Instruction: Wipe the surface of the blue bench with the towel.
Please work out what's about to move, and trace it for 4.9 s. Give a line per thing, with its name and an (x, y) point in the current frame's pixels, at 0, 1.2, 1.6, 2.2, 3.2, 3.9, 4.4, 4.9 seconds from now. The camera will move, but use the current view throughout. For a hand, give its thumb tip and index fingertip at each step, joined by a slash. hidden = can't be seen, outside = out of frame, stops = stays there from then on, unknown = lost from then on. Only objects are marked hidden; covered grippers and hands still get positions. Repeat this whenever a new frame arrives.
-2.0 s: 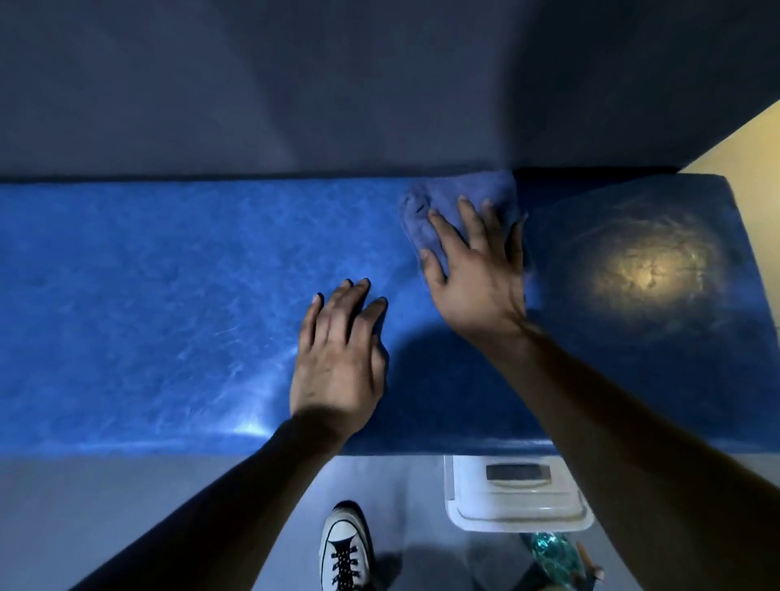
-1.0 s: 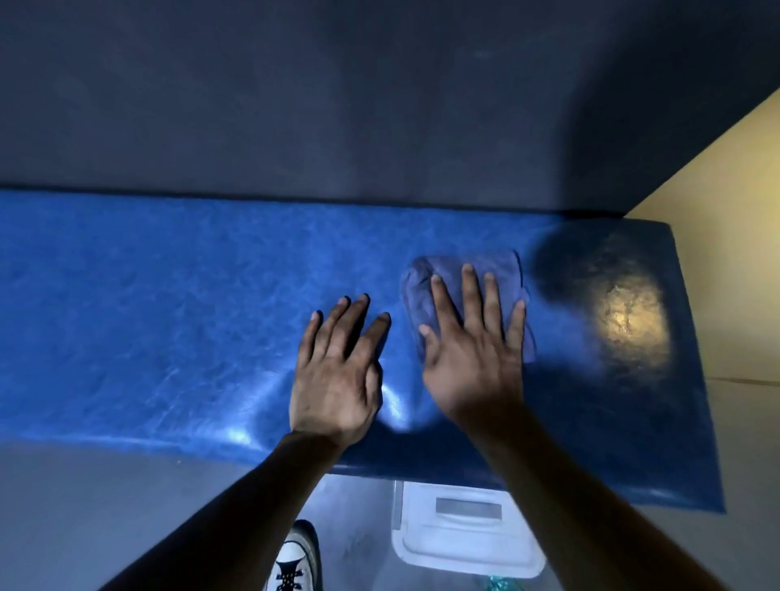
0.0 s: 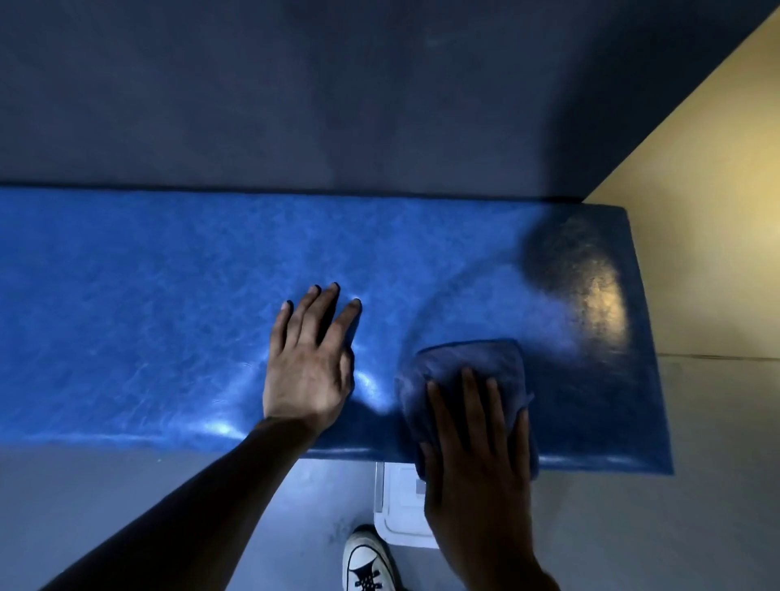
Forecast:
blue towel: (467, 406) (500, 227) (536, 321) (585, 402) (621, 319) (655, 357) (617, 225) (677, 328)
left hand: (341, 348)/(350, 303) (415, 361)/(420, 315) (414, 357)/(421, 313) (478, 341)/(485, 309) (478, 342)/(484, 309) (527, 348)/(522, 306) (526, 350)/(524, 305) (530, 355)/(525, 307)
right hand: (434, 443)/(442, 389) (465, 246)/(470, 208) (491, 357)/(498, 312) (533, 429)/(543, 376) (563, 348)/(568, 305) (589, 387)/(604, 339) (593, 238)/(600, 206) (625, 347)/(642, 297)

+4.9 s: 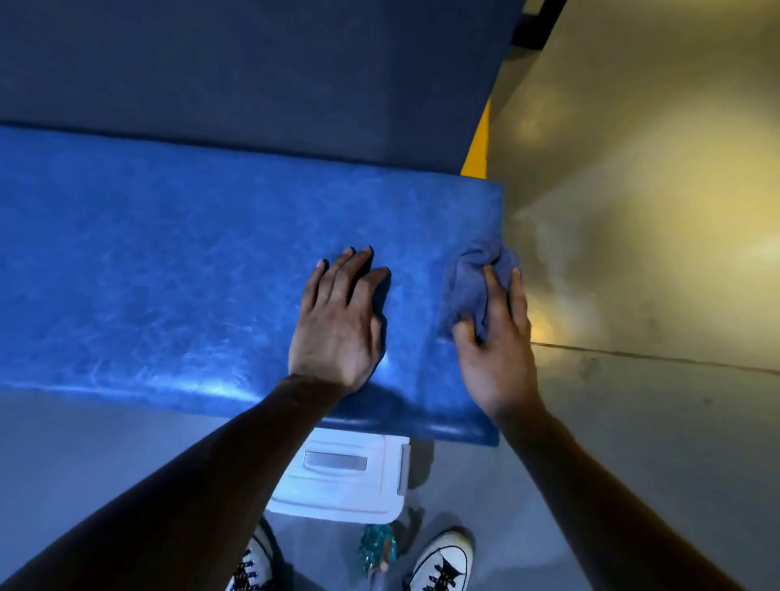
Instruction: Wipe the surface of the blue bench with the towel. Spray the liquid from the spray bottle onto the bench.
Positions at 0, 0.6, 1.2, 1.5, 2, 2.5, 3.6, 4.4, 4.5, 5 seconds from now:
blue towel: (481, 290) (467, 416) (322, 554) (301, 541) (329, 471) stops
green spray bottle: (378, 548) (378, 548) (378, 548) (378, 548) (378, 548) (378, 548) (389, 585) outside outside outside
left hand: (370, 317)/(376, 272) (362, 316)/(373, 289) (309, 518)/(318, 503) (276, 512)/(286, 502) (309, 446)/(300, 443) (324, 513)/(324, 514) outside outside outside outside
right hand: (463, 316)/(490, 268) (451, 462)/(467, 404) (358, 565)/(405, 511) (355, 516)/(343, 484) (350, 456)/(368, 451) (404, 510)/(401, 515) outside/(404, 581) unknown

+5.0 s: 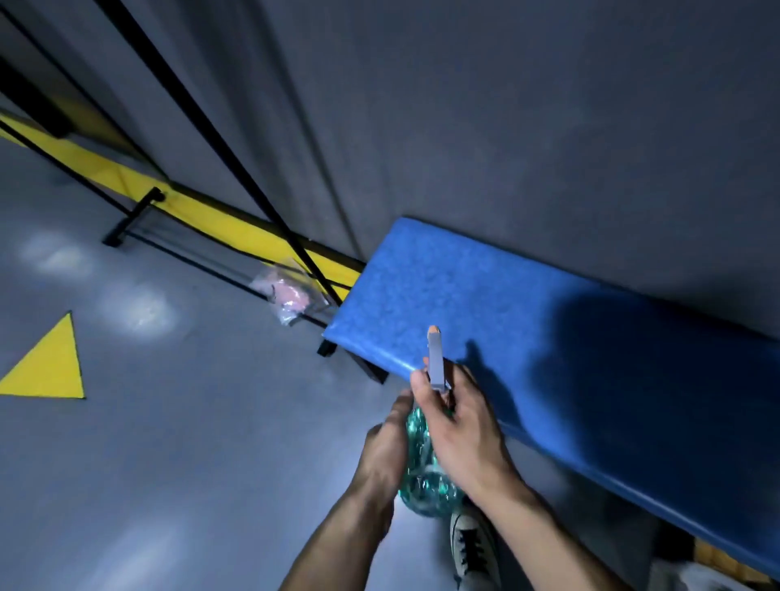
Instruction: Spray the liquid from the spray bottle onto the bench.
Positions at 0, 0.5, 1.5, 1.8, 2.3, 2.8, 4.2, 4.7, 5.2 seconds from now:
green spray bottle: (429, 453) (370, 405) (415, 460) (449, 496) (517, 545) outside outside outside outside
left hand: (414, 383)/(436, 410) (349, 354)/(371, 383) (403, 397)/(414, 425) (429, 436)/(444, 463) (499, 473)/(509, 503) (578, 531)/(601, 574) unknown
right hand: (410, 374)/(412, 374) (358, 329)/(358, 349) (421, 374)/(421, 402) (451, 406)/(459, 409) (536, 451)/(534, 451) (645, 515)/(631, 508) outside outside outside

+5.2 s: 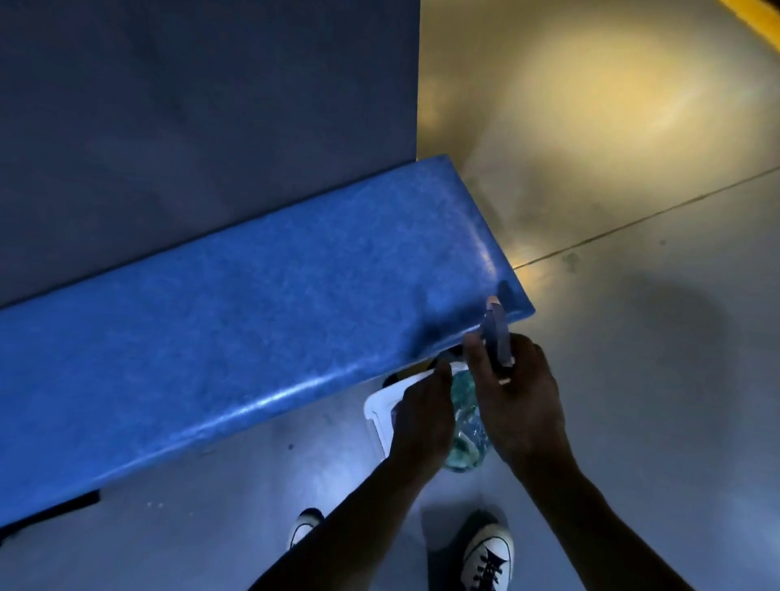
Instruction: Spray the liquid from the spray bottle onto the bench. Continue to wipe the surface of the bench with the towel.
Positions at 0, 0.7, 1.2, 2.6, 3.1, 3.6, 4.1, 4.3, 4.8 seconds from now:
blue towel: (429, 423) (429, 423) (433, 420) (481, 311) (482, 277) (486, 284) (456, 213) (438, 169) (460, 222)
green spray bottle: (472, 412) (523, 429) (506, 417) stops
left hand: (446, 363)/(454, 379) (441, 406)/(443, 411) (436, 419)/(416, 390) (458, 300)/(452, 289) (472, 288)/(445, 289) (408, 260)/(389, 240) (403, 262)/(388, 239) (402, 263)/(388, 240) (396, 262)/(389, 238)
right hand: (473, 336)/(478, 356) (525, 422)/(527, 420) (511, 419)/(516, 423) (512, 278)/(504, 272) (491, 247)/(493, 234) (448, 307)/(463, 271) (431, 226)/(437, 196) (415, 175)/(418, 161) (439, 242)/(436, 214)

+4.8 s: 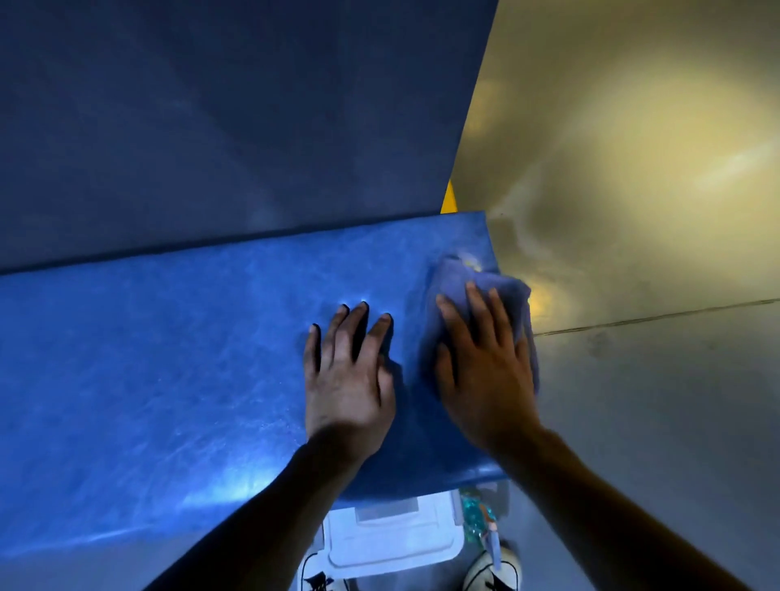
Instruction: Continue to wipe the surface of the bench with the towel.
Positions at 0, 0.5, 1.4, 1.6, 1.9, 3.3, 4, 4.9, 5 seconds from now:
blue towel: (479, 323) (455, 429) (415, 288) (401, 375) (358, 465) (314, 291) (251, 473) (220, 277) (213, 287)
left hand: (379, 361)/(380, 319) (324, 384)/(318, 336) (322, 381)/(318, 339) (311, 389)/(315, 344) (239, 398)/(244, 349) (227, 410)/(229, 363) (131, 416)/(137, 369) (140, 419)/(148, 372) (131, 417)/(144, 372)
right hand: (444, 347)/(449, 301) (390, 461)/(404, 400) (373, 314)/(374, 265) (357, 407)/(362, 347) (310, 508)/(312, 439) (273, 315)/(275, 273) (198, 512)/(208, 442) (184, 296)/(180, 253) (179, 316)/(180, 268)

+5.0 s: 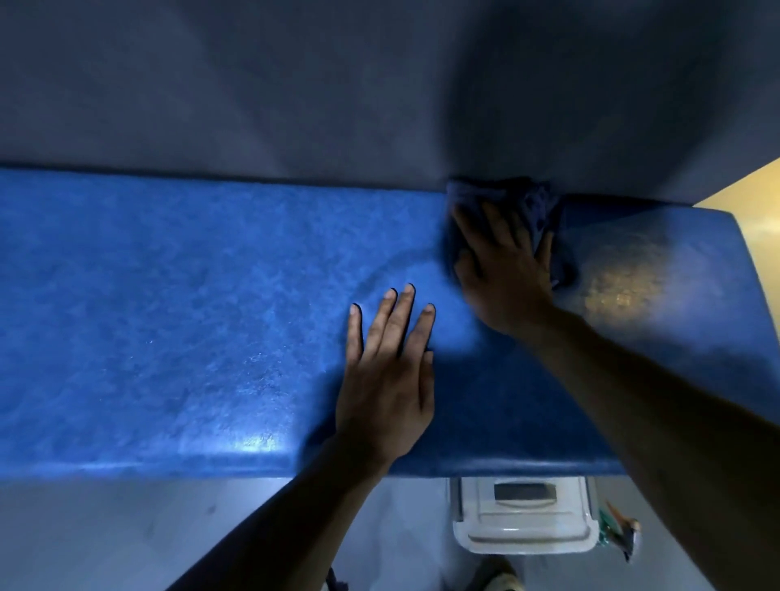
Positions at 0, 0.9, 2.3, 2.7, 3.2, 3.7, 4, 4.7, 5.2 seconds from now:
blue towel: (508, 234) (452, 423) (383, 375) (349, 401) (347, 227) (315, 291) (255, 401) (246, 302) (242, 214)
left hand: (422, 348)/(425, 306) (335, 363)/(333, 311) (290, 360)/(314, 347) (197, 343)/(203, 299) (198, 344)/(208, 298) (195, 341)/(204, 297) (187, 344)/(202, 300) (125, 344)/(126, 294) (123, 345)/(128, 295)
right hand: (464, 258)/(460, 210) (394, 443)/(411, 384) (331, 402)/(340, 343) (299, 422)/(307, 364) (306, 238)/(306, 197) (269, 313)/(279, 261) (199, 432)/(215, 367) (194, 320)/(208, 265) (198, 228)/(193, 180)

